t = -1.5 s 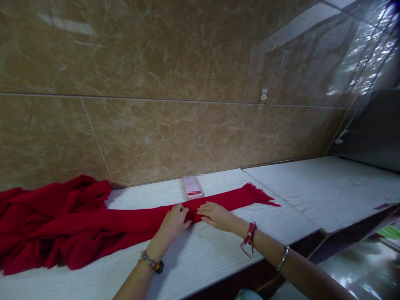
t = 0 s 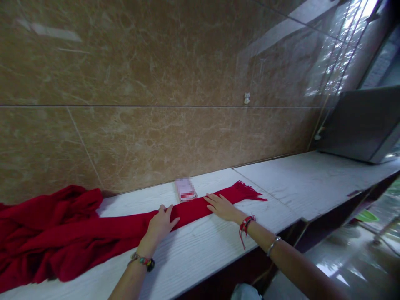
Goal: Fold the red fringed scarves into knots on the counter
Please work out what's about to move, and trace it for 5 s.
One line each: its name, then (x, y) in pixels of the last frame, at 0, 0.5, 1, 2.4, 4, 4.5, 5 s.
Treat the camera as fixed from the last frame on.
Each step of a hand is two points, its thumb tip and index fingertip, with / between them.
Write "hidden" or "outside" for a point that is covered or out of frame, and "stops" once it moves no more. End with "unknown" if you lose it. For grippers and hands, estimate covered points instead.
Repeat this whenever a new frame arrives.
left hand: (177, 217)/(172, 206) (182, 226)/(183, 219) (174, 229)/(180, 221) (181, 225)/(186, 215) (199, 206)/(209, 199) (198, 204)/(204, 200) (204, 210)/(210, 203)
right hand: (209, 208)/(204, 199) (197, 220)/(190, 216) (198, 221)/(191, 219) (219, 207)/(210, 204) (224, 197)/(221, 191) (232, 197)/(224, 194) (242, 196)/(239, 189)

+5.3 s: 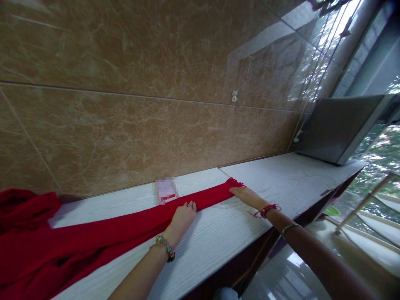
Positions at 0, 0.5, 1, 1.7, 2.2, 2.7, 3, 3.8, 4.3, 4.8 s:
long folded red fringed scarf: (167, 215) (167, 209) (168, 213) (164, 214) (161, 219) stops
left hand: (190, 211)/(195, 205) (186, 200)/(191, 197) (201, 206)/(204, 202) (180, 225)/(184, 212) (149, 233)/(155, 220) (130, 230)/(139, 225) (129, 234)/(134, 235) (128, 240)/(144, 233) (157, 243)/(162, 221) (150, 234)/(152, 219)

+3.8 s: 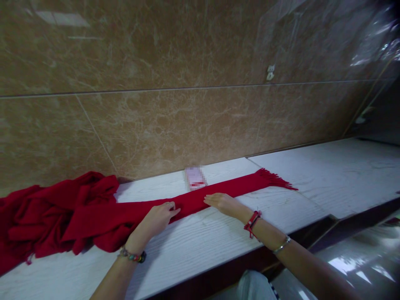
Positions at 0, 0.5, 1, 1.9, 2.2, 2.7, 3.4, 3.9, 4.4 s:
left hand: (169, 213)/(181, 210) (193, 219)/(195, 202) (186, 212)/(186, 200) (187, 207)/(185, 199) (195, 214)/(195, 201) (193, 213)/(193, 201) (190, 214)/(188, 200) (191, 208)/(189, 199) (202, 203)/(208, 197)
right hand: (212, 204)/(203, 202) (210, 210)/(201, 201) (201, 209)/(198, 194) (228, 190)/(224, 180) (215, 202)/(209, 191) (255, 184)/(247, 182) unknown

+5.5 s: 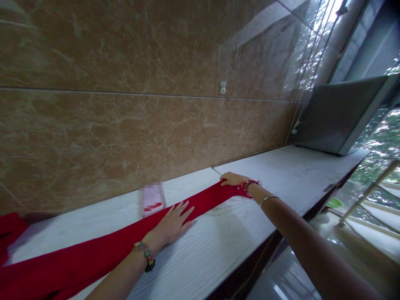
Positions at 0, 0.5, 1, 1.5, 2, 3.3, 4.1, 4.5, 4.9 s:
long folded red fringed scarf: (155, 225) (157, 223) (161, 221) (157, 225) (158, 225) (164, 228) stops
crumpled pile of red scarves: (9, 232) (9, 232) (9, 232) (9, 232) (9, 232) outside outside outside outside
right hand: (223, 185)/(221, 183) (228, 182)/(227, 182) (169, 223)/(167, 212) (142, 259)/(138, 236) (142, 253)/(130, 247) (146, 251)/(138, 246) outside outside outside

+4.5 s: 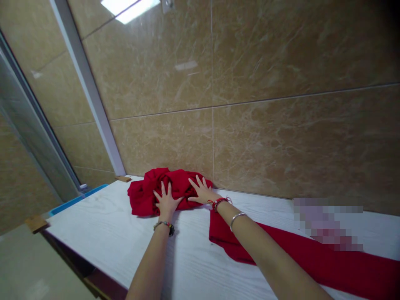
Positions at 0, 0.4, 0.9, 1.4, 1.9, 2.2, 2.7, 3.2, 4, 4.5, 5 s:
long folded red fringed scarf: (309, 257) (309, 257) (317, 248) (317, 249) (320, 250) (316, 248) (320, 251) (315, 249) (318, 251) (317, 250) (321, 254)
left hand: (182, 195)/(170, 183) (189, 208)/(178, 194) (218, 236)/(217, 220) (222, 222)/(218, 204) (187, 209)/(184, 198) (188, 226)/(181, 205) (165, 214)/(165, 195) (161, 216)/(161, 210) (161, 226)/(162, 210) (165, 232)/(167, 213) (162, 217)/(160, 215)
right hand: (188, 201)/(190, 179) (231, 221)/(226, 206) (241, 221)/(234, 215) (263, 206)/(255, 201) (261, 221)/(249, 209) (258, 238)/(249, 217) (269, 260)/(260, 227) (285, 264)/(269, 236) (303, 259)/(280, 240) (325, 277)/(301, 242) (324, 262)/(294, 242)

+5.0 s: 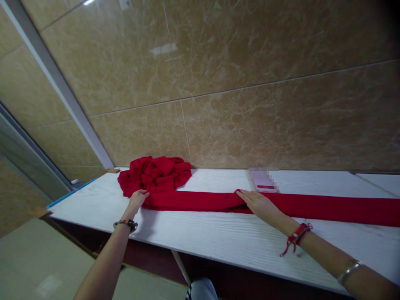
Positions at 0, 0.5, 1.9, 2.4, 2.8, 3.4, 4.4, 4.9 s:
left hand: (148, 194)/(147, 193) (151, 196)/(152, 190) (176, 206)/(183, 200) (174, 203)/(187, 198) (157, 209)/(173, 202) (157, 213)/(171, 205) (164, 202)/(165, 194) (159, 201)/(158, 193)
right hand: (250, 202)/(236, 194) (250, 205)/(234, 202) (230, 206)/(220, 201) (205, 207)/(199, 203) (203, 209)/(197, 207) (203, 211)/(197, 208) (170, 214)/(171, 201) (171, 206)/(172, 197)

